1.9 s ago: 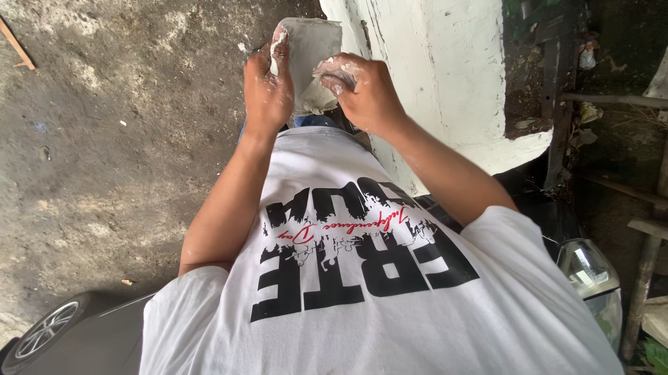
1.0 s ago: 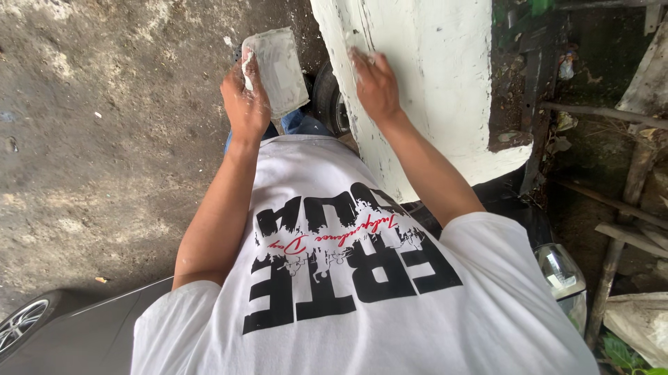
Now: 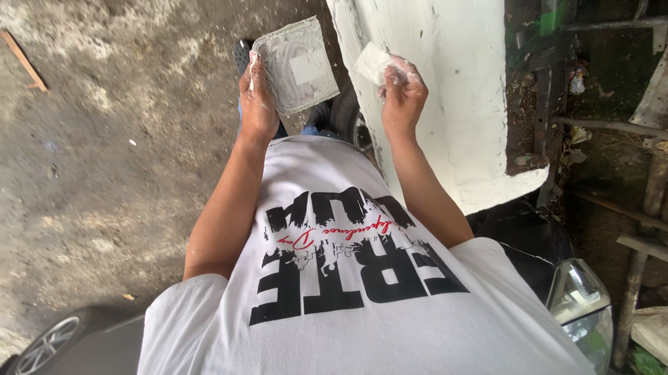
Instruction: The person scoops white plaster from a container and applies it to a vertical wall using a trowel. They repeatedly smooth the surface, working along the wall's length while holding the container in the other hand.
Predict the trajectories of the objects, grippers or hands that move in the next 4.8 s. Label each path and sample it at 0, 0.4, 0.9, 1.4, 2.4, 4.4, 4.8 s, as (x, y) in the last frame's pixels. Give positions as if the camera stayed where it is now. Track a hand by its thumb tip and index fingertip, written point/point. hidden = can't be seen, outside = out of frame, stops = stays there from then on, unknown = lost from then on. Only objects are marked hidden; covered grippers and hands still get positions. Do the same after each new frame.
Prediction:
square plastic plaster tray: (295, 67) outside outside outside outside outside outside
small flat plaster spreader: (376, 65) outside outside outside outside hidden hidden
left hand: (255, 63)/(268, 51) outside outside outside outside outside outside
right hand: (388, 70)/(386, 60) outside outside outside outside outside outside

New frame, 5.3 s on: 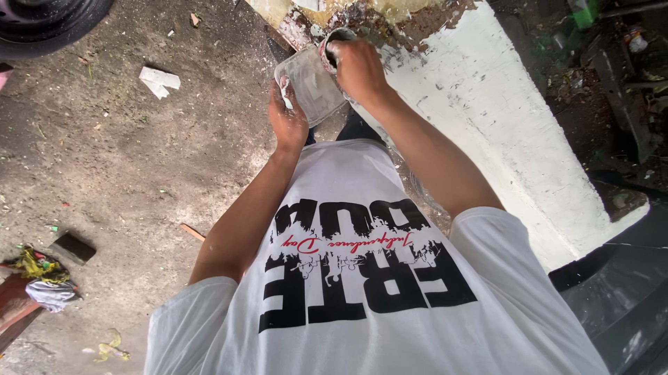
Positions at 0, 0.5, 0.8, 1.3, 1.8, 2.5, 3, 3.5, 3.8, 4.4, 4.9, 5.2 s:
square plastic plaster tray: (310, 86) (303, 78) (305, 76) (306, 76) (308, 78) (313, 76) (316, 77) (315, 69) (319, 55) (320, 47) stops
small flat plaster spreader: hidden (349, 40) (356, 36) hidden hidden hidden hidden (340, 54) (350, 43) (354, 36) stops
left hand: (289, 81)/(286, 70) (282, 76)/(283, 64) (283, 74)/(284, 64) (286, 77)/(279, 66) (290, 79)/(278, 67) (300, 72)/(295, 66) (304, 70)/(301, 61) (305, 68)/(301, 57) (309, 55)/(303, 45) (312, 51)/(304, 41) (306, 56)/(298, 44) (306, 57)/(297, 46)
right hand: (349, 50)/(331, 46) (357, 36)/(355, 26) (359, 38)/(360, 21) (356, 52)/(347, 35) (351, 54)/(342, 49) (350, 60)/(349, 54) (349, 57)/(345, 56) (356, 48)/(357, 52) (363, 31)/(369, 44) (365, 12)/(371, 21) (368, 16)/(367, 9) (375, 7)/(369, 2)

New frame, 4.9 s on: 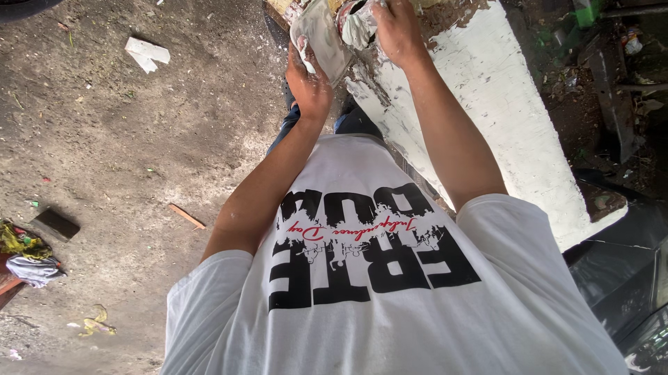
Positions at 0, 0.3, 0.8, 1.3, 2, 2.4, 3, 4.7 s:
square plastic plaster tray: (322, 41) (323, 41) (324, 44) (322, 54) (325, 57) (324, 56) (296, 56) outside
small flat plaster spreader: (361, 25) (365, 24) (362, 27) (369, 31) (371, 34) (343, 54) (331, 79) outside
left hand: (313, 48)/(304, 33) (312, 49)/(302, 35) (313, 50)/(303, 36) (301, 60)/(299, 45) (302, 61)/(304, 47) (300, 60)/(304, 47) (262, 63)/(271, 49) outside
right hand: (378, 7)/outside outside (374, 4)/outside (382, 8)/(380, 12) (386, 14)/(385, 15) (355, 37)/(356, 38) (345, 89)/(326, 82) outside

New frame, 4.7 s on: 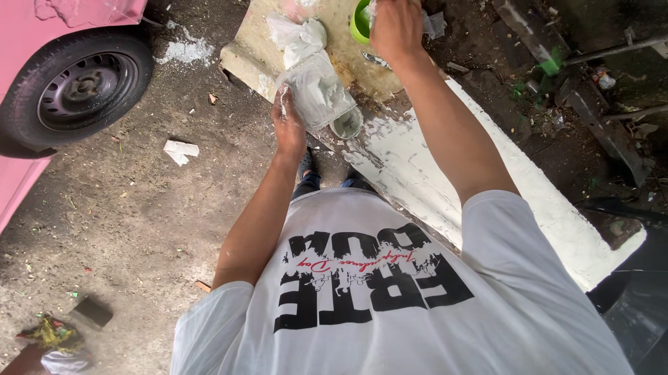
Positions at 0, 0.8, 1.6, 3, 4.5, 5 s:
square plastic plaster tray: (315, 92) (318, 99) (327, 68) (366, 223) (355, 270) (354, 272)
small flat plaster spreader: (372, 10) (332, 136) (384, 3) (412, 241) (383, 279) (393, 262)
left hand: (287, 93)/(282, 91) (286, 107)/(288, 92) (294, 76)/(292, 67) (347, 247)/(343, 224) (331, 285)/(334, 264) (340, 292)/(336, 268)
right hand: (384, 16)/outside (345, 138)/(338, 129) (392, 2)/(392, 1) (416, 252)/(416, 254) (387, 274)/(384, 278) (396, 262)/(395, 258)

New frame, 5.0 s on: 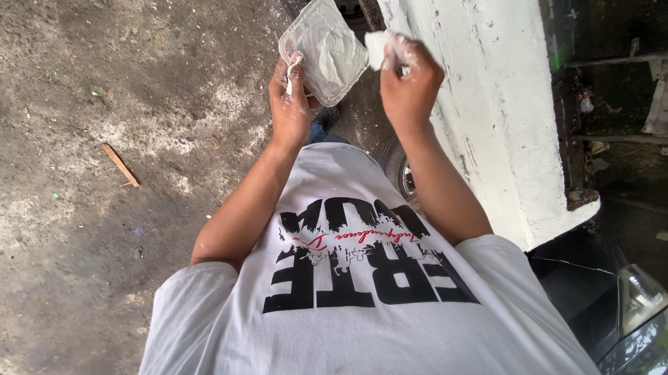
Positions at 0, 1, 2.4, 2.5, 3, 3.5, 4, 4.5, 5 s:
square plastic plaster tray: (324, 52) (341, 83) (444, 137) (451, 149) (467, 170) (462, 165) (458, 159) (461, 164) (446, 168)
small flat plaster spreader: (380, 49) (350, 125) (492, 144) (493, 151) (514, 174) (517, 171) (504, 148) (499, 151) (524, 140)
left hand: (297, 61)/(301, 47) (315, 78)/(322, 71) (430, 137)/(420, 128) (436, 141)/(433, 134) (449, 161)/(452, 150) (442, 159)/(446, 146) (438, 153)/(441, 137) (440, 160)/(444, 145) (431, 156)/(427, 145)
right hand: (383, 51)/(386, 41) (363, 117)/(358, 112) (502, 144)/(504, 138) (507, 152)/(509, 147) (530, 180)/(528, 186) (529, 178)/(529, 176) (516, 148)/(510, 144) (502, 149)/(496, 146) (544, 133)/(542, 129)

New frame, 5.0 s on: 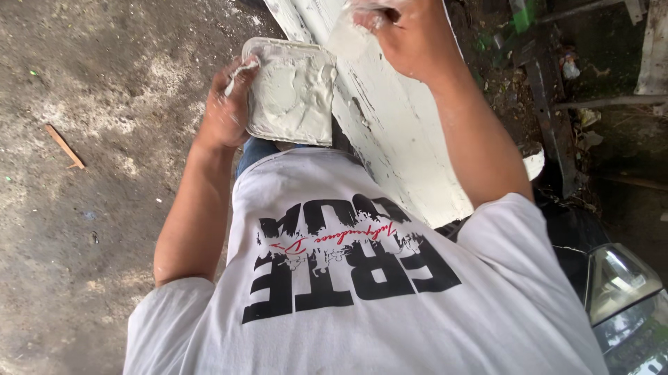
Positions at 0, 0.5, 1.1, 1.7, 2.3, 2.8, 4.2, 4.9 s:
square plastic plaster tray: (289, 92) (296, 100) (300, 93) (255, 110) (270, 132) (324, 142) (311, 147) (339, 147)
small flat plaster spreader: (349, 33) (338, 91) (380, 112) (374, 125) (381, 135) (358, 147) (387, 135) (391, 156)
left hand: (252, 70)/(260, 61) (264, 73)/(274, 72) (268, 80)/(272, 75) (222, 112)/(229, 106) (239, 128)/(250, 123) (301, 135)/(305, 128) (288, 153)/(281, 138) (315, 146)/(314, 132)
right hand: (372, 21)/(365, 14) (341, 79)/(338, 73) (398, 106)/(396, 106) (377, 127)/(377, 119) (384, 137)/(385, 127) (370, 146)/(370, 140) (392, 138)/(397, 130) (399, 159)/(397, 147)

